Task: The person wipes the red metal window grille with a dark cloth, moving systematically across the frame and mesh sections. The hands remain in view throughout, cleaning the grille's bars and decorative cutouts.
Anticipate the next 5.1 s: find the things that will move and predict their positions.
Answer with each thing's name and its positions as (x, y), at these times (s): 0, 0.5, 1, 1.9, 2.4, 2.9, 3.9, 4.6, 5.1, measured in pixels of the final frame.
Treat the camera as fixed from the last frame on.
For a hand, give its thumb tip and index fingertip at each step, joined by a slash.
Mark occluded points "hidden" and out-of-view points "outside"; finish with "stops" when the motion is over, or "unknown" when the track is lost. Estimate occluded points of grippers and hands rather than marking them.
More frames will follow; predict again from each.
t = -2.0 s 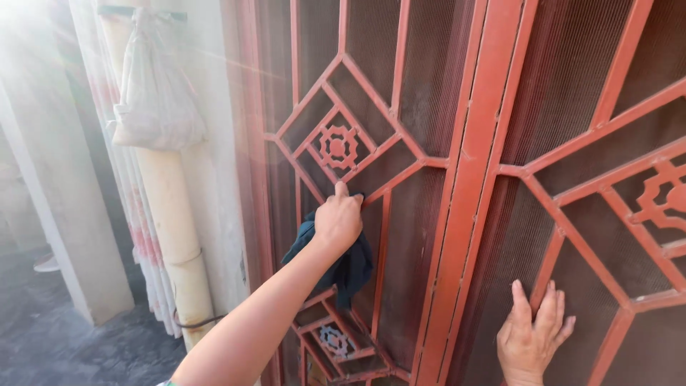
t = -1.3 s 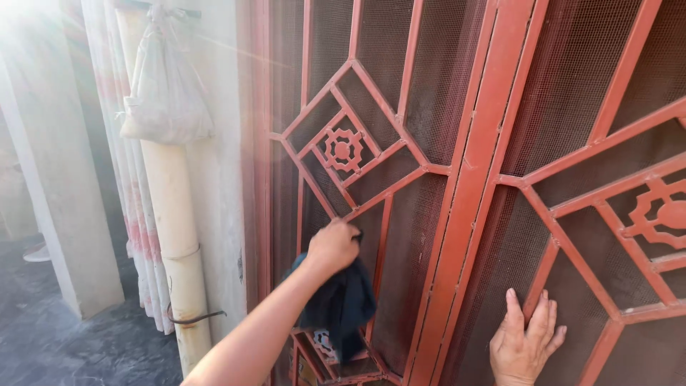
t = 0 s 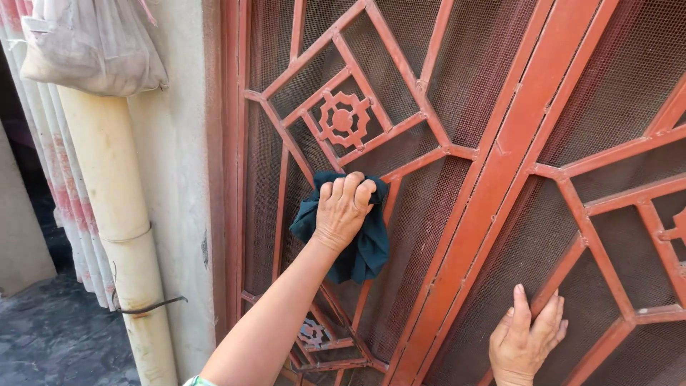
dark teal cloth: (343, 227) (334, 240) (383, 218) (379, 236) (387, 211) (378, 222) (372, 259) (365, 293) (364, 317)
left hand: (365, 196)/(369, 187) (345, 220)/(344, 205) (417, 193)/(417, 170) (399, 201)/(396, 186) (420, 183)/(385, 159) (396, 199)/(382, 181) (386, 236)/(367, 221) (379, 272)/(361, 259) (374, 298)/(356, 283)

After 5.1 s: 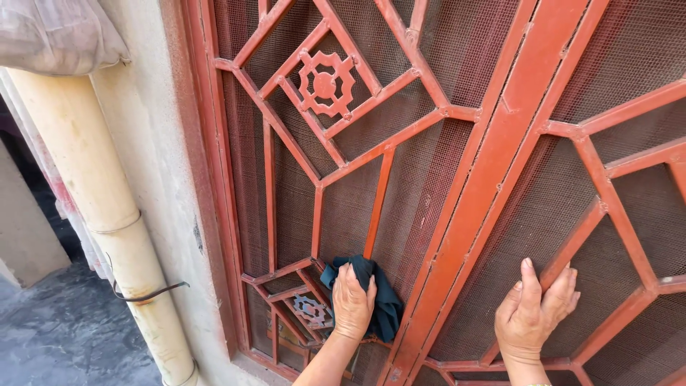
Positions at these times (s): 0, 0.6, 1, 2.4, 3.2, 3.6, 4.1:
dark teal cloth: (362, 297) (369, 261) (374, 223) (332, 267) (325, 225) (320, 267) (319, 264)
left hand: (372, 277)/(352, 264) (383, 229)/(360, 210) (392, 189)/(368, 170) (326, 248)/(302, 229) (336, 201)/(301, 183) (330, 241)/(308, 227) (334, 234)/(310, 216)
right hand: (523, 283)/(528, 263) (519, 283)/(524, 263) (514, 282)/(521, 264) (515, 290)/(532, 270) (519, 293)/(525, 272) (516, 292)/(530, 273) (512, 298)/(524, 280)

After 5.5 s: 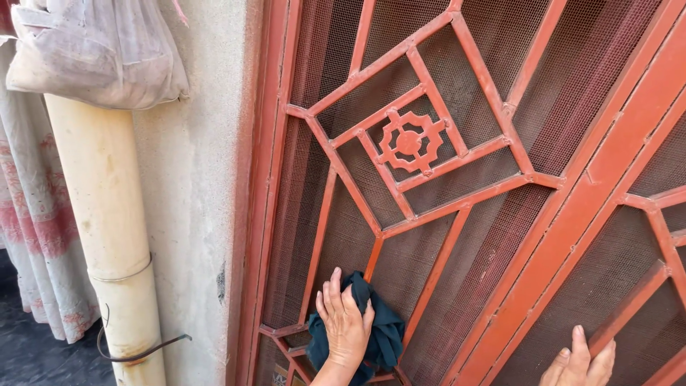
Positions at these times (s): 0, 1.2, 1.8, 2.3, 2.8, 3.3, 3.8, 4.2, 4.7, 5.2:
dark teal cloth: (357, 327) (328, 197) (321, 216) (310, 247) (300, 285) (296, 323) (253, 349) (279, 357) (302, 340) (291, 343)
left hand: (368, 300)/(351, 285) (347, 168)/(307, 148) (338, 185)/(313, 178) (327, 220)/(308, 217) (317, 262)/(298, 257) (302, 311)/(292, 294) (266, 340)/(269, 314) (289, 338)/(286, 316) (323, 321)/(321, 296) (315, 315)/(318, 298)
right hand: (571, 349)/(578, 329) (482, 281)/(473, 256) (485, 279)/(471, 258) (487, 282)/(472, 259) (487, 283)/(472, 261) (484, 280)/(472, 262) (485, 275)/(471, 256) (483, 275)/(468, 260) (477, 273)/(466, 261) (475, 272)/(464, 261)

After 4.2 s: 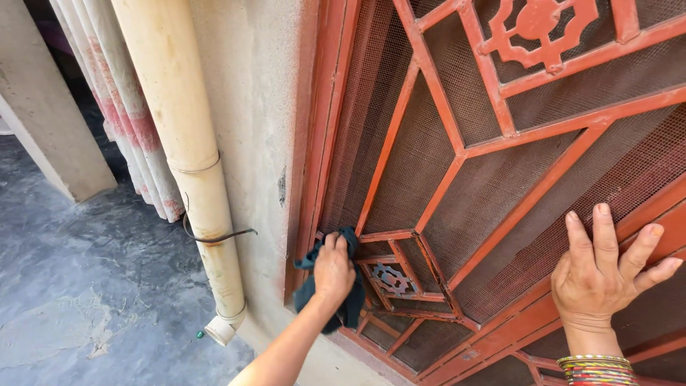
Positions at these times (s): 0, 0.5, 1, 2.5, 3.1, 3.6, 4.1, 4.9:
dark teal cloth: (332, 279) (355, 268) (345, 268) (391, 266) (391, 270) (389, 276) (386, 282) (377, 289)
left hand: (343, 263)/(342, 243) (379, 254)/(379, 229) (371, 247)/(376, 231) (431, 277)/(444, 261) (431, 280)/(443, 262) (426, 289)/(441, 271) (413, 297)/(426, 284) (409, 301)/(420, 284)
right hand: (587, 237)/(569, 215) (579, 233)/(567, 217) (576, 232)/(563, 217) (569, 226)/(553, 208) (570, 227)/(555, 207) (566, 229)/(553, 208) stops

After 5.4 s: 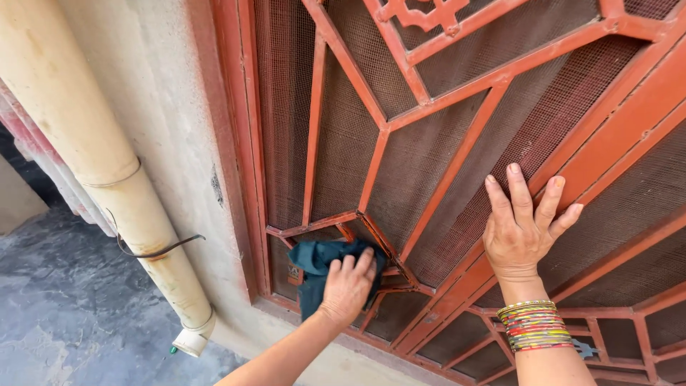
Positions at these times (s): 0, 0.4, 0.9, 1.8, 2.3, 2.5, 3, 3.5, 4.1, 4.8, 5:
dark teal cloth: (332, 273) (353, 294) (346, 285) (336, 312) (317, 271) (309, 266) (283, 274) (313, 274) (272, 277) (310, 282) (325, 282)
left hand: (365, 277)/(374, 260) (375, 292)/(388, 268) (383, 289)/(394, 267) (329, 299)/(355, 270) (344, 271)/(341, 241) (331, 264)/(334, 236) (307, 272)/(307, 244) (337, 272)/(341, 237) (297, 267)/(302, 244) (326, 273)/(329, 238) (340, 271)/(345, 238)
right hand: (501, 195)/(488, 177) (507, 198)/(488, 179) (507, 197)/(489, 178) (511, 200)/(497, 182) (514, 198)/(500, 182) (516, 202)/(499, 180) (515, 197)/(498, 183) stops

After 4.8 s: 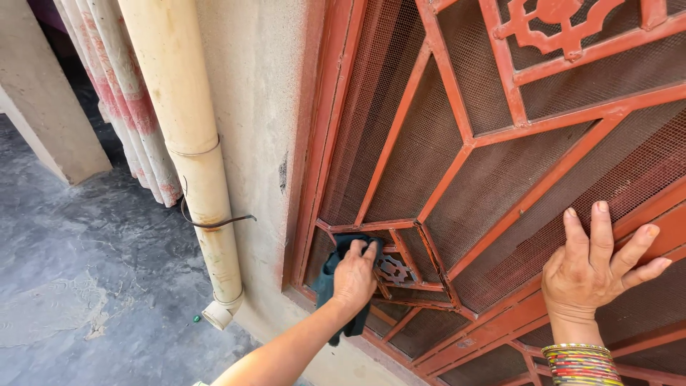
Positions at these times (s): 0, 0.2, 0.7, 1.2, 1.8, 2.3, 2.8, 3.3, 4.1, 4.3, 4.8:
dark teal cloth: (346, 281) (361, 285) (399, 313) (399, 319) (351, 301) (374, 335) (344, 311) (347, 316) (353, 323) (349, 316) (368, 384)
left hand: (363, 276)/(372, 243) (378, 277)/(389, 245) (422, 324)/(432, 295) (418, 323)/(422, 292) (379, 305)/(389, 285) (390, 308)/(390, 282) (360, 316)/(372, 292) (366, 313)/(367, 282) (380, 317)/(378, 289) (368, 308)/(371, 294) (392, 373)/(403, 369)

